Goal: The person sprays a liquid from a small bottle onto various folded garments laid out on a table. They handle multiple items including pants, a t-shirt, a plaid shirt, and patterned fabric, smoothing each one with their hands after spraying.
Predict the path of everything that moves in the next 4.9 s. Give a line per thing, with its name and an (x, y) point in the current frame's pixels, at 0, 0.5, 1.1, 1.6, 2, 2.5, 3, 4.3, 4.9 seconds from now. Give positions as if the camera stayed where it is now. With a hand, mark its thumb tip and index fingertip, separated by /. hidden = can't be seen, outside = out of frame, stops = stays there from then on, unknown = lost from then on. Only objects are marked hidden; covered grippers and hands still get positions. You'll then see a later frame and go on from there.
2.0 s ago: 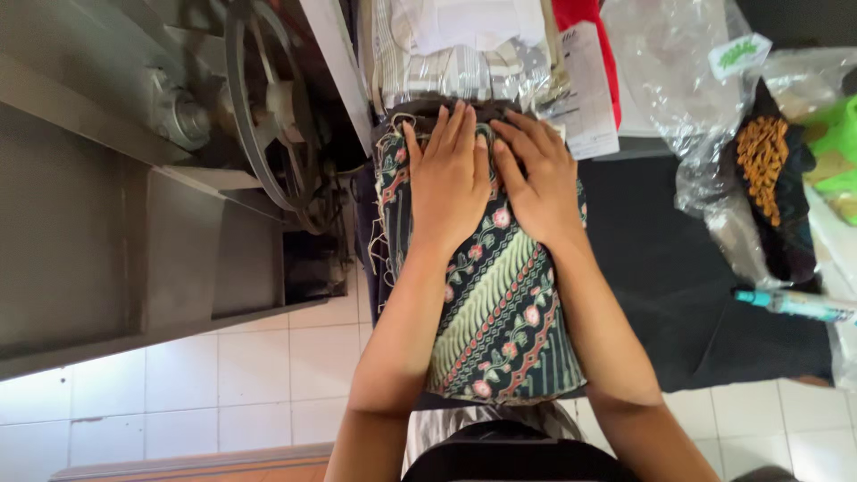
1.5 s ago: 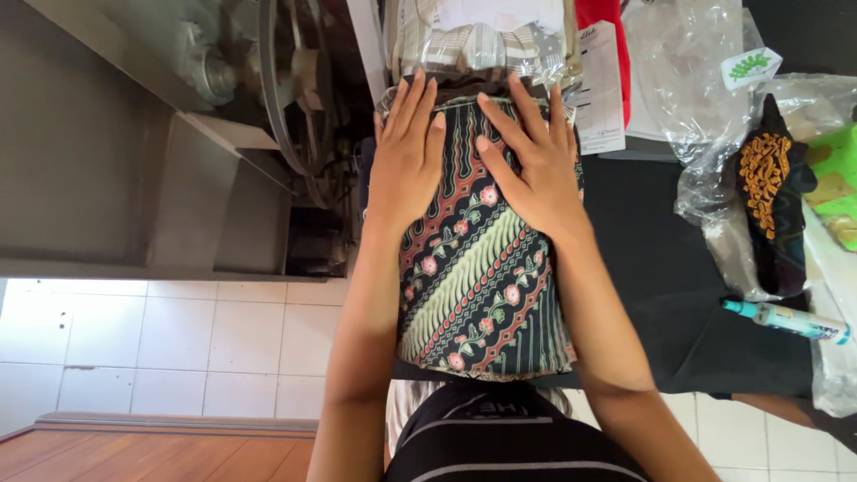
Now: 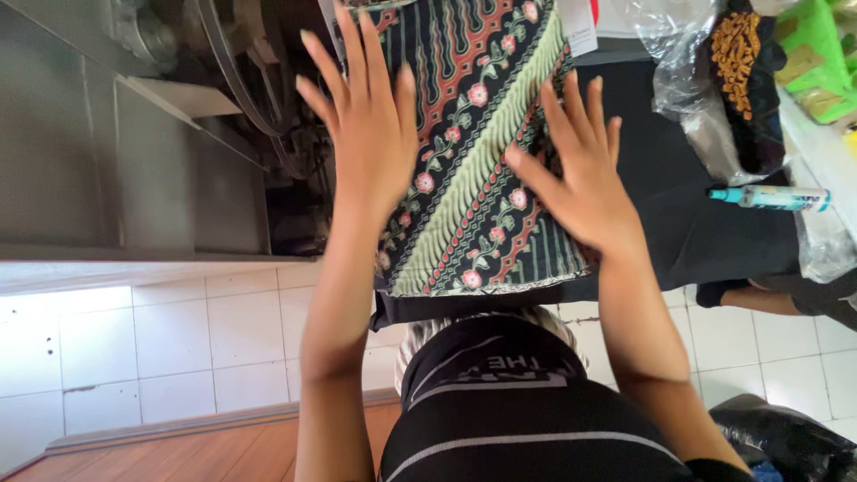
dark folded headcloth with orange pattern: (745, 74) (745, 74) (745, 74) (757, 24) (782, 70) (605, 135) (613, 137) (652, 126) (645, 126)
small teal spray bottle: (773, 198) (773, 198) (773, 198) (773, 198) (773, 198) (773, 198) (709, 199) (682, 187) (687, 148)
left hand: (406, 76)/(363, 20) (475, 198)/(438, 147) (705, 204)/(702, 146) (732, 152)/(703, 104) (748, 143)/(689, 104) (639, 153)/(603, 123) (627, 190)/(601, 163) (656, 185)/(629, 140) (656, 183)/(634, 139)
right hand: (509, 160)/(546, 83) (520, 212)/(554, 135) (656, 169)/(691, 110) (776, 96)/(819, 41) (851, 115)/outside (756, 180)/(745, 154) (729, 199)/(743, 174) (730, 154)/(725, 108) (708, 130)/(749, 89)

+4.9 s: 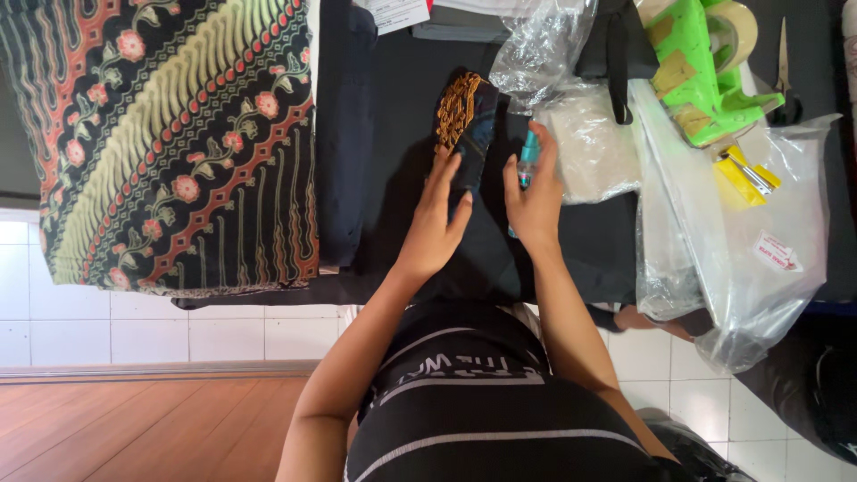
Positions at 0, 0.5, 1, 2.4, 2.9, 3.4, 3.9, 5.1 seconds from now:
dark folded headcloth with orange pattern: (465, 141) (466, 147) (466, 147) (466, 147) (466, 147) (466, 147) (468, 157) (496, 187)
small teal spray bottle: (526, 171) (523, 184) (515, 216) (534, 192) (532, 179) (511, 197) (546, 186) (536, 192)
left hand: (470, 197)/(453, 152) (428, 177)/(423, 142) (426, 182)/(437, 152) (433, 201)/(439, 174) (432, 204)/(432, 173) (427, 202)/(425, 172) (457, 221)/(428, 187) (477, 250)/(471, 225)
right hand: (513, 154)/(539, 121) (508, 181)/(531, 153) (499, 216)/(520, 190) (522, 182)/(548, 157) (515, 179)/(537, 150) (498, 199)/(514, 170) (526, 206)/(557, 158) (492, 257)/(502, 231)

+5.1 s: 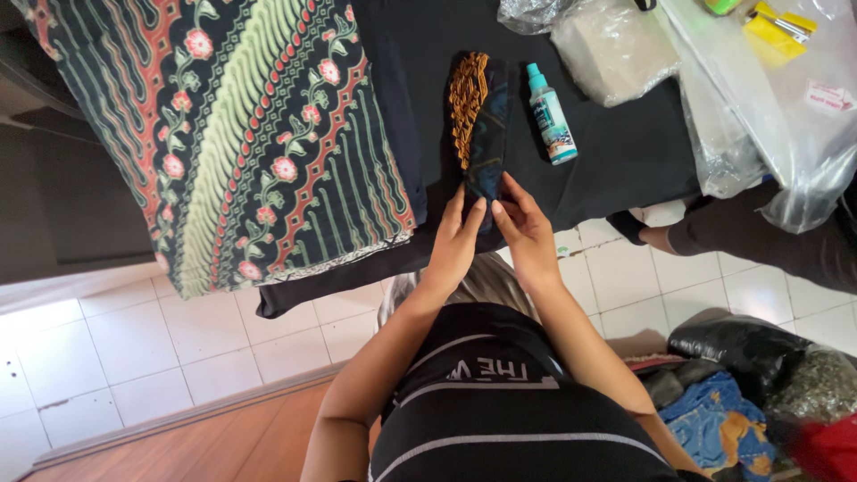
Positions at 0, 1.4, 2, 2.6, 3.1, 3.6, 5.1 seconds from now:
dark folded headcloth with orange pattern: (481, 134) (182, 192) (87, 212) (74, 197) (103, 202) (129, 210) (172, 99)
folded floral batik fabric: (248, 120) (248, 120) (248, 120) (235, 129) (235, 123) (235, 123) (279, 93)
left hand: (481, 205)/(469, 181) (232, 295)/(204, 251) (129, 224)/(145, 203) (96, 221)/(92, 189) (115, 218)/(126, 195) (124, 219)/(145, 200) (147, 116)/(170, 98)
right hand: (497, 208)/(502, 178) (283, 259)/(261, 184) (117, 256)/(102, 213) (214, 173)/(217, 160) (182, 247)/(161, 167) (249, 263)/(201, 202) (341, 135)/(334, 105)

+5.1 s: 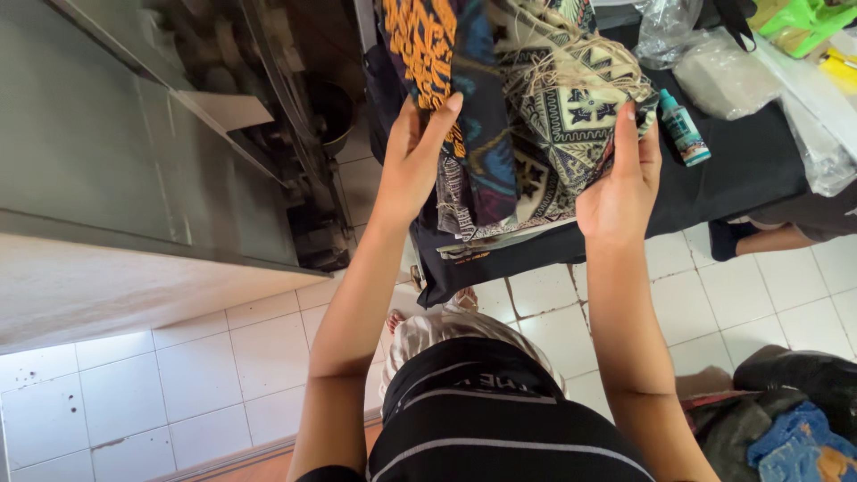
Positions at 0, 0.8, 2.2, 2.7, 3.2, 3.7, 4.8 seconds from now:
dark folded headcloth with orange pattern: (458, 94) (391, 144) (391, 165) (387, 150) (433, 101) (424, 101) hidden
folded floral batik fabric: (576, 80) (523, 109) (518, 105) (599, 73) (569, 85) (555, 90) (507, 104)
left hand: (454, 104)/(457, 92) (382, 149)/(388, 148) (380, 166)/(388, 158) (379, 153)/(385, 148) (435, 106)/(384, 78) (430, 118)/(371, 73) (413, 69)/(417, 52)
right hand: (628, 114)/(620, 90) (506, 231)/(493, 175) (544, 201)/(496, 153) (635, 75)/(639, 62) (608, 113)/(614, 95) (575, 121)/(593, 96) (518, 230)/(478, 171)

